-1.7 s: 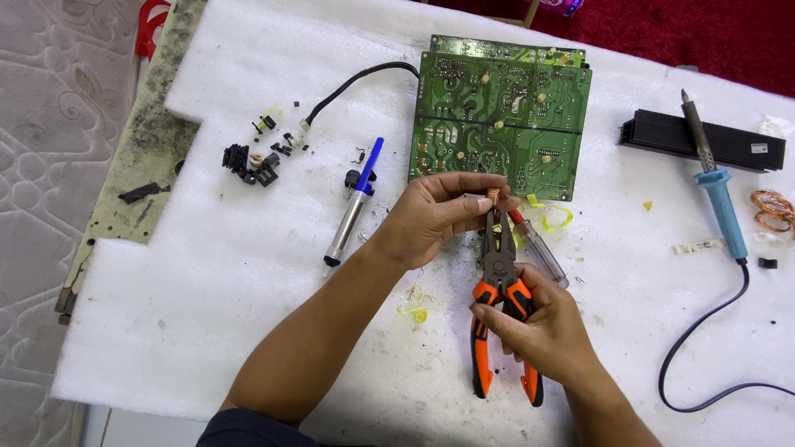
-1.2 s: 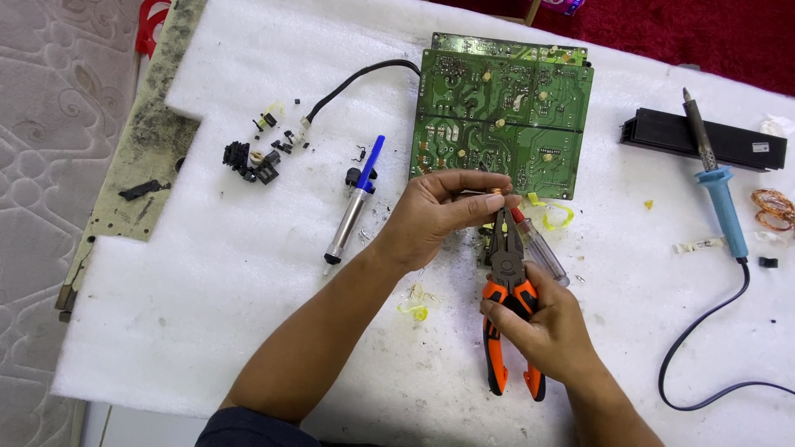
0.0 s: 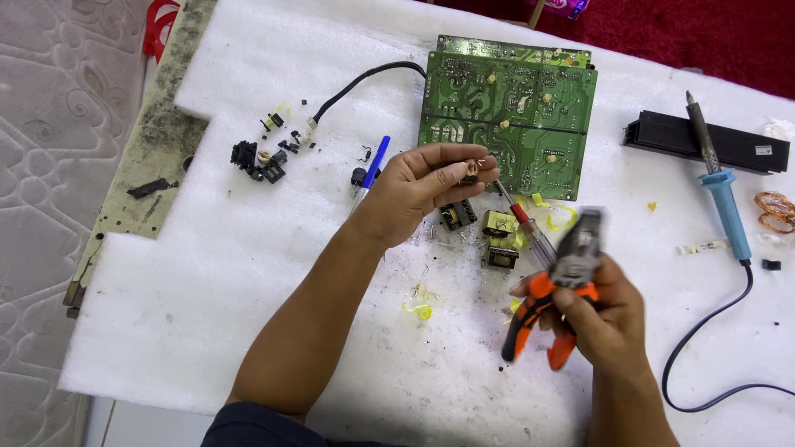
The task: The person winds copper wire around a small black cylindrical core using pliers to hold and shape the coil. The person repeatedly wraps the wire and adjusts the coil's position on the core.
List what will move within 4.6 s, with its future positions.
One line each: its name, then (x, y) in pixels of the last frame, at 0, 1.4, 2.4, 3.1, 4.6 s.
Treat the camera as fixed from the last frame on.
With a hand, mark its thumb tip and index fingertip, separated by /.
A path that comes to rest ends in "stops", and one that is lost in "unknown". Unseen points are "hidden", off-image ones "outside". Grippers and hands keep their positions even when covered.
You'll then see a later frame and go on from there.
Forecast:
orange and black pliers: (563, 286) (544, 272) (520, 281) (525, 294) (509, 281)
small copper wire coil on black core: (472, 170) (482, 167) (494, 183) (495, 195) (485, 185)
left hand: (464, 172)/(482, 153) (472, 172)/(474, 158) (492, 198)/(500, 175) (486, 200)/(506, 179) (494, 195)/(490, 178)
right hand: (560, 295)/(556, 273) (544, 287)/(526, 267) (512, 295)/(511, 269) (505, 320)/(507, 297) (500, 294)/(497, 268)

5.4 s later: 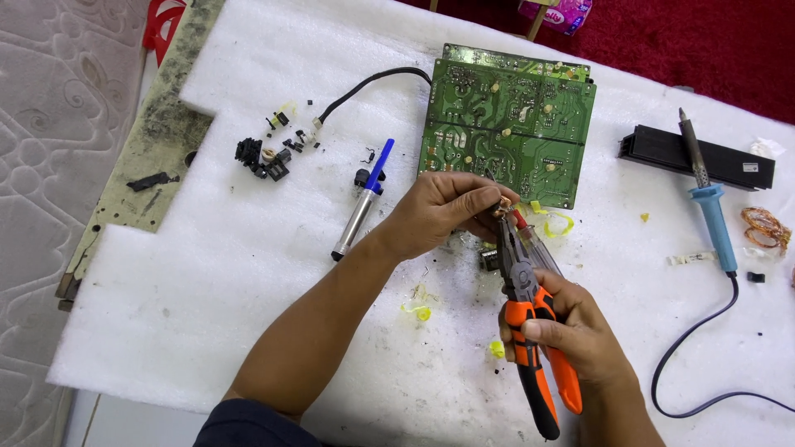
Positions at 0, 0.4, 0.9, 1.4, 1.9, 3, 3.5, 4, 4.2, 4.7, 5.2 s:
orange and black pliers: (528, 308) (578, 295) (611, 253) (619, 246) (619, 246) hidden (611, 248) (638, 232) (629, 219) (543, 233) (507, 217)
small copper wire coil on black core: (503, 205) (476, 163) (490, 179) (499, 191) (504, 195) (504, 193) (488, 175) (489, 177) (489, 171) (490, 172) (502, 190)
left hand: (496, 194)/(519, 201) (462, 157)/(482, 146) (478, 181)/(493, 165) (491, 192)/(499, 172) (497, 191)/(511, 183) (495, 199)/(511, 183) (478, 173)/(494, 157) (485, 179)/(492, 163) (478, 171)/(488, 157) (484, 178)/(492, 157) (500, 188)/(506, 171)
right hand: (523, 329)/(509, 292) (596, 275)/(540, 261) (603, 241)/(600, 244) (494, 207)/(509, 187) (515, 205)/(516, 191) (568, 202)/(571, 189) (597, 258)/(621, 263) (641, 239)/(642, 240) (653, 233)/(623, 214) (568, 255)/(519, 211) (490, 236)/(516, 235)

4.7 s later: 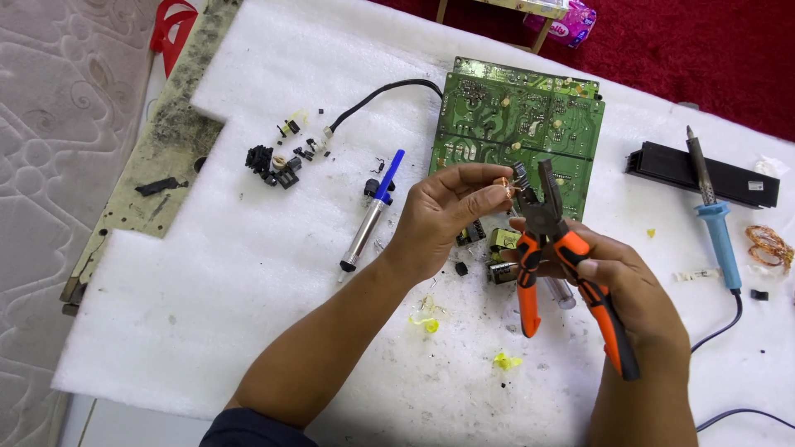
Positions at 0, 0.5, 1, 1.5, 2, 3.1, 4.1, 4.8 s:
orange and black pliers: (555, 248) (518, 231) (492, 234) (483, 218) (499, 215) (496, 212) (499, 214) (517, 216)
small copper wire coil on black core: (506, 187) (517, 206) (506, 189) (452, 149) (460, 149) (467, 154) (467, 154) (495, 162)
left hand: (500, 194)/(507, 172) (515, 204)/(521, 187) (497, 186)/(506, 171) (436, 151)/(456, 133) (453, 148)/(454, 131) (474, 161)/(463, 139) (478, 158)/(467, 138) (543, 238)/(532, 186)
right hand: (581, 272)/(531, 225) (501, 249)/(527, 249) (550, 226)/(546, 237) (483, 289)/(467, 262) (505, 279)/(497, 268) (498, 272)/(493, 263) (499, 267)/(488, 252) (490, 262)/(493, 245)

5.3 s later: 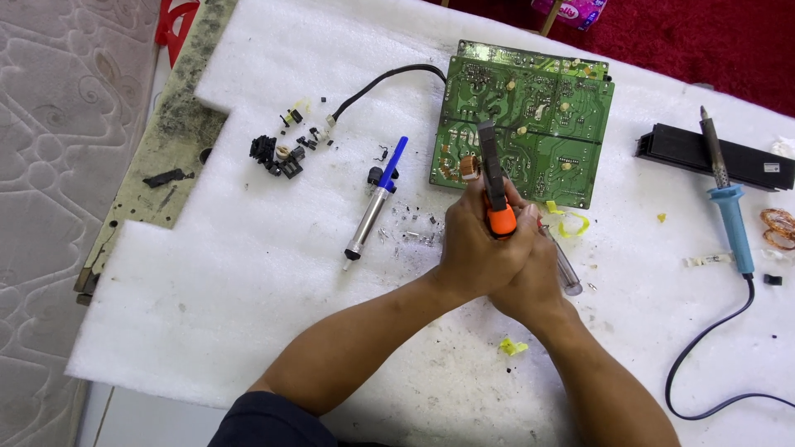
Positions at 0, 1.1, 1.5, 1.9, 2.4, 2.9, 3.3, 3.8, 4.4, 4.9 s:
orange and black pliers: (498, 209) (518, 206) (519, 204) (480, 221) (485, 199) (492, 200) (527, 198) (501, 210) (499, 213) (489, 214)
small copper wire coil on black core: (470, 166) (482, 158) (487, 154) (468, 155) (449, 156) (461, 156) (497, 148) (459, 165) (459, 162) (477, 157)
left hand: (528, 210)/(512, 199) (487, 172)/(482, 142) (501, 183)/(477, 136) (557, 237)/(528, 216) (545, 199)/(518, 206) (547, 199)/(526, 207) (515, 194)/(471, 128) (491, 178)/(463, 171) (479, 163)/(463, 174) (536, 248)/(550, 222)
right hand: (481, 247)/(490, 222) (498, 250)/(491, 237) (501, 245)/(497, 233) (498, 223)/(516, 206) (478, 221)/(503, 199) (477, 222)/(502, 198) (507, 247)/(504, 240) (485, 263)/(480, 251) (487, 269)/(475, 267) (459, 285)/(455, 279)

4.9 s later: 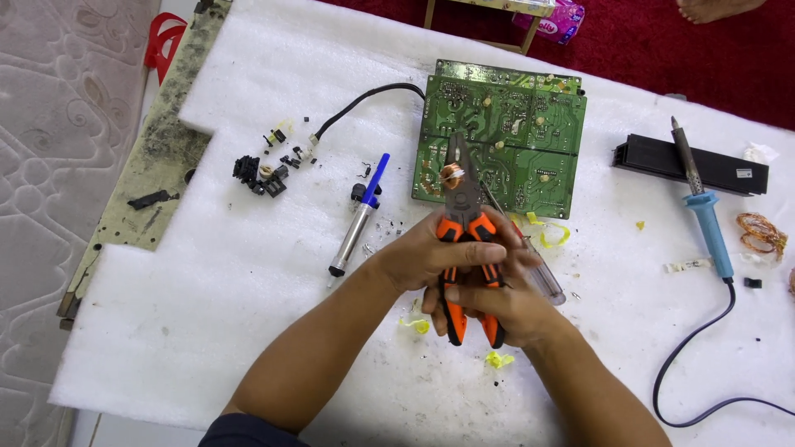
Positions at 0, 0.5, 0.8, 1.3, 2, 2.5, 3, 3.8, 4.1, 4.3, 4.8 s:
orange and black pliers: (466, 230) (461, 237) (461, 238) (458, 236) (484, 212) (480, 211) (500, 210) (522, 207) (501, 214) (485, 215) (485, 214)
small copper wire coil on black core: (452, 175) (443, 195) (444, 198) (441, 194) (451, 167) (444, 170) (451, 186) (442, 167) (424, 183) (412, 195) (419, 187)
left hand: (512, 262)/(524, 236) (519, 268)/(515, 265) (514, 258)/(504, 268) (514, 259)/(506, 262) (467, 189)/(441, 134) (454, 180)/(446, 151) (464, 197)/(453, 183) (448, 171)/(451, 153) (433, 182)/(445, 166) (468, 196)/(444, 170) (460, 196)/(451, 187)
right hand: (440, 300)/(436, 294) (425, 315)/(440, 329) (426, 309)/(446, 327) (425, 305)/(443, 324) (459, 254)/(464, 277) (464, 252)/(467, 265) (506, 239)/(516, 231) (513, 250)/(504, 226) (499, 258)/(489, 231) (479, 263)/(477, 238) (475, 259)/(477, 237)

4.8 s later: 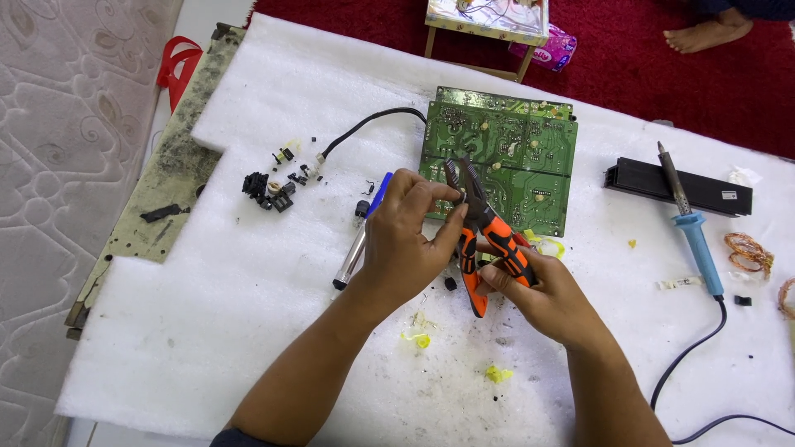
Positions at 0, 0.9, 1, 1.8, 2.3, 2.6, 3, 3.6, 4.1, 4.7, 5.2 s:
orange and black pliers: (484, 228) (510, 213) (514, 212) (493, 234) (500, 225) stops
small copper wire coil on black core: (422, 202) (431, 193) (437, 189) (488, 229) (503, 244) (500, 248) (502, 241) (496, 243) (508, 251) stops
left hand: (460, 211)/(453, 202) (431, 198)/(434, 157) (442, 194)/(430, 153) (482, 221)/(490, 213) (502, 250)/(507, 234) (501, 252)/(504, 241) (496, 240)/(501, 228) (499, 251)/(497, 234) (502, 244)/(513, 237) (516, 257)/(518, 235) (507, 249)/(517, 237)
right hand: (474, 272)/(476, 251) (515, 253)/(489, 236) (513, 250)/(488, 229) (505, 254)/(520, 220) (515, 254)/(517, 239) (517, 250)/(512, 243) (516, 247)/(522, 232) (510, 254)/(514, 246) (520, 256)/(518, 237) (523, 255)/(522, 244) (530, 250)/(524, 247)

